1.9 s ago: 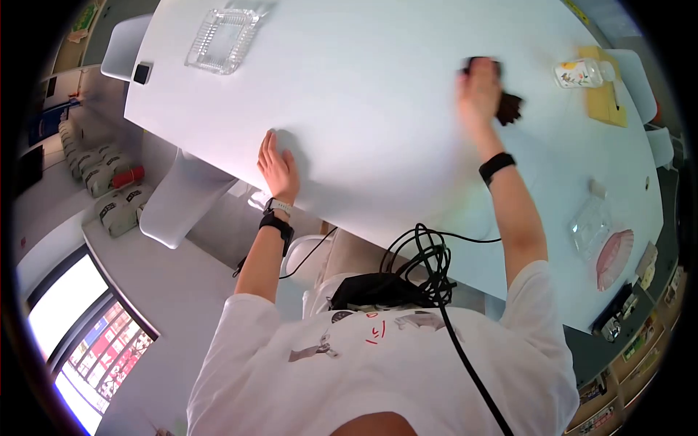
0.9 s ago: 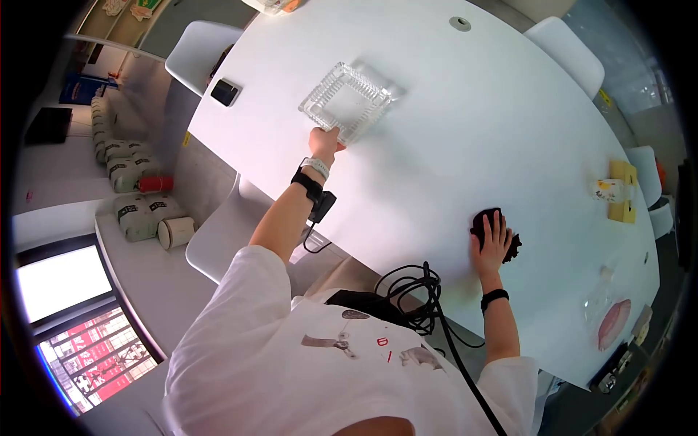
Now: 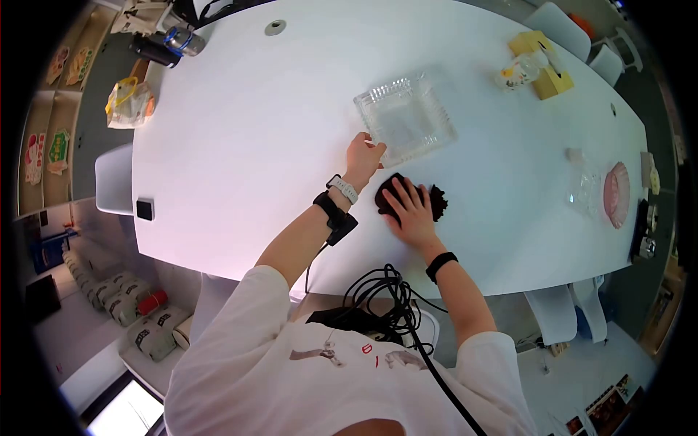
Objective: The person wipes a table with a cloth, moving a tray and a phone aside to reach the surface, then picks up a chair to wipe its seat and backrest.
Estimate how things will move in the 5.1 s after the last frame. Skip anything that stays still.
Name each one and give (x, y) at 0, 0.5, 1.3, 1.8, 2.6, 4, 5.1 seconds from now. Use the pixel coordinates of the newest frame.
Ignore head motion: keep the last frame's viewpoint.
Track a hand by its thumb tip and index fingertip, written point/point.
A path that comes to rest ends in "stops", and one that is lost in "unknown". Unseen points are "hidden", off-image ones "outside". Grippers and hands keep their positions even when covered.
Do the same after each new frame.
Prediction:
dark brown cloth: (410, 199) (417, 199) (328, 86) (232, 239) (210, 174) (216, 95) (192, 221)
clear plastic tray: (405, 118) (458, 117) (425, 117) stops
left hand: (385, 144)/(374, 139) (433, 132)/(422, 125) (215, 272)/(219, 274) (218, 272)/(225, 269) (193, 268)/(204, 266) stops
right hand: (389, 214)/(388, 191) (388, 214)/(393, 200) (307, 93)/(306, 71) (232, 260)/(218, 253) (213, 184)/(201, 179) (211, 105)/(207, 93) (198, 234)/(187, 234)

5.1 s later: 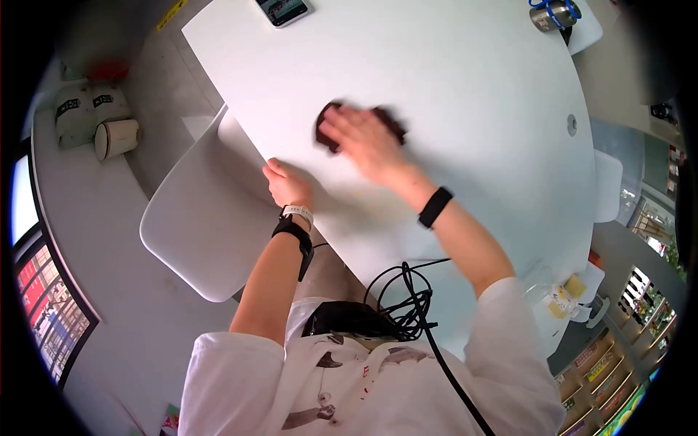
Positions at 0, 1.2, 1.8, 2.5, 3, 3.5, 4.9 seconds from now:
dark brown cloth: (358, 126) (359, 172) (416, 133) (380, 195) (452, 152) (393, 177) (384, 176)
right hand: (343, 147)/(327, 125) (340, 194)/(328, 168) (389, 145)/(392, 116) (372, 207)/(357, 184) (434, 160)/(438, 133) (380, 196)/(364, 170) (376, 189)/(365, 161)

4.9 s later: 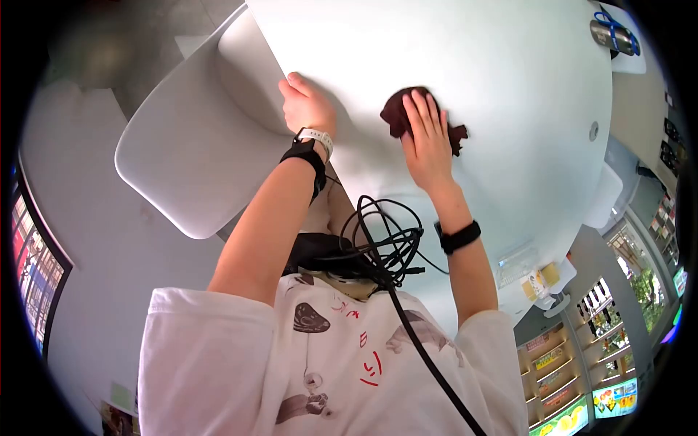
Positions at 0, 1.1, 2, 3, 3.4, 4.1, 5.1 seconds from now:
dark brown cloth: (421, 120) (455, 196) (529, 196) (557, 172) (550, 178) (559, 219) (528, 217)
left hand: (291, 74)/(299, 85) (293, 75)/(292, 77) (284, 69)/(276, 72) (282, 68)/(273, 73) (272, 67)/(266, 74) (471, 162)/(485, 142) (469, 161)/(484, 142)
right hand: (408, 132)/(405, 99) (446, 209)/(451, 185) (530, 196)/(538, 184) (553, 166)/(562, 156) (549, 170)/(557, 161) (559, 211)/(567, 220) (522, 214)/(539, 209)

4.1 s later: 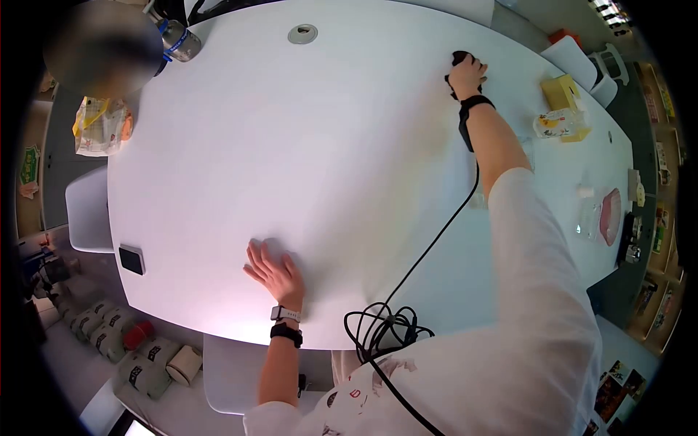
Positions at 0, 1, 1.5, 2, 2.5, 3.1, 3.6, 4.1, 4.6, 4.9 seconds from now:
dark brown cloth: (465, 72) (415, 155) (366, 252) (329, 297) (373, 127) (170, 301) (212, 322) (248, 323) (206, 321) (203, 317)
left hand: (283, 255)/(262, 242) (283, 256)/(262, 243) (260, 267)/(245, 254) (254, 351)/(254, 339) (235, 349)/(239, 328) (226, 344)/(230, 323) (225, 345)/(228, 326) (225, 347)/(227, 329) (232, 343)/(234, 324) (226, 352)/(228, 337)
right hand: (453, 71)/(468, 58) (410, 163)/(404, 137) (369, 270)/(345, 261) (323, 313)/(304, 308) (359, 123)/(357, 108) (171, 312)/(165, 313) (215, 325)/(200, 323) (259, 336)/(248, 335) (210, 330)/(202, 331) (198, 325)/(193, 326)

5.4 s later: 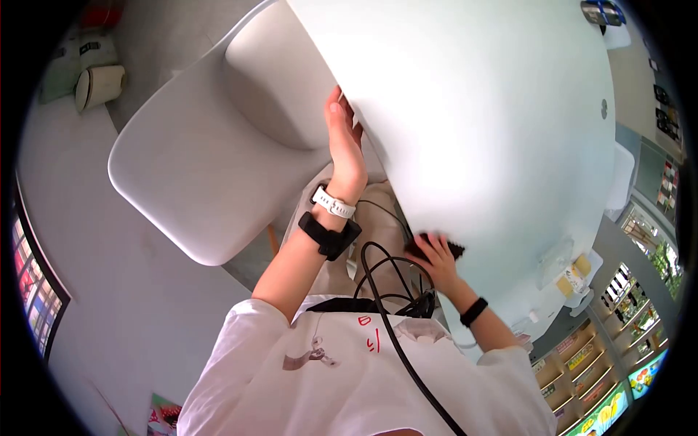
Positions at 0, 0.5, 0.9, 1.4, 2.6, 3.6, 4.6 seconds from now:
dark brown cloth: (435, 249) (531, 14) (422, 99) (456, 155) (445, 105) (505, 107) (512, 111)
left hand: (332, 102)/(344, 86) (314, 100)/(326, 84) (349, 91)/(349, 78) (352, 94)/(345, 84) (351, 106)/(341, 97) (350, 105)/(332, 103) (352, 103)/(327, 103)
right hand: (419, 263)/(408, 255) (533, 9)/(533, 3) (426, 117)/(404, 101) (450, 176)/(433, 155) (439, 123)/(425, 96) (496, 115)/(495, 95) (503, 117)/(500, 98)

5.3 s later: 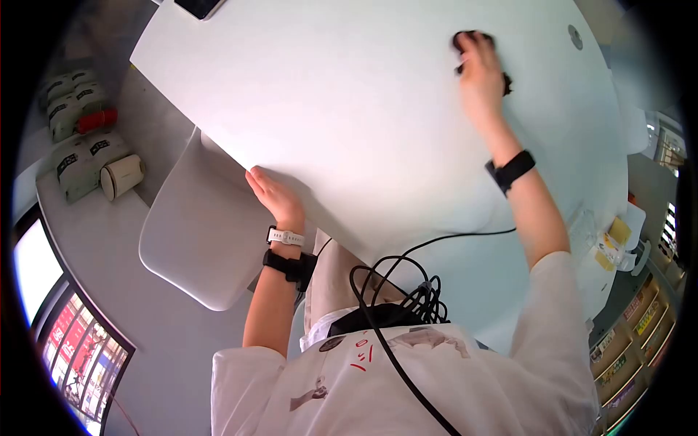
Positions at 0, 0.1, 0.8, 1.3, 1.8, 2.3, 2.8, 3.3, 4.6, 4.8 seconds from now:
dark brown cloth: (480, 61) (410, 131) outside outside (318, 17) (318, 9) (340, 55) (350, 18) (334, 15) (293, 70)
left hand: (253, 170)/(256, 163) (252, 170)/(256, 164) (218, 152)/(218, 150) (194, 109)/(205, 111) (192, 108)/(203, 114) (194, 107)/(203, 114) (194, 106)/(204, 113) (192, 108)/(204, 116) (191, 104)/(198, 113) (206, 98)/(178, 99)
right hand: (465, 56)/(461, 37) (402, 144)/(383, 123) outside outside (299, 22)/(299, 21) (306, 12)/(306, 9) (336, 59)/(334, 52) (338, 10)/(337, 6) (321, 12)/outside (329, 77)/(331, 44)

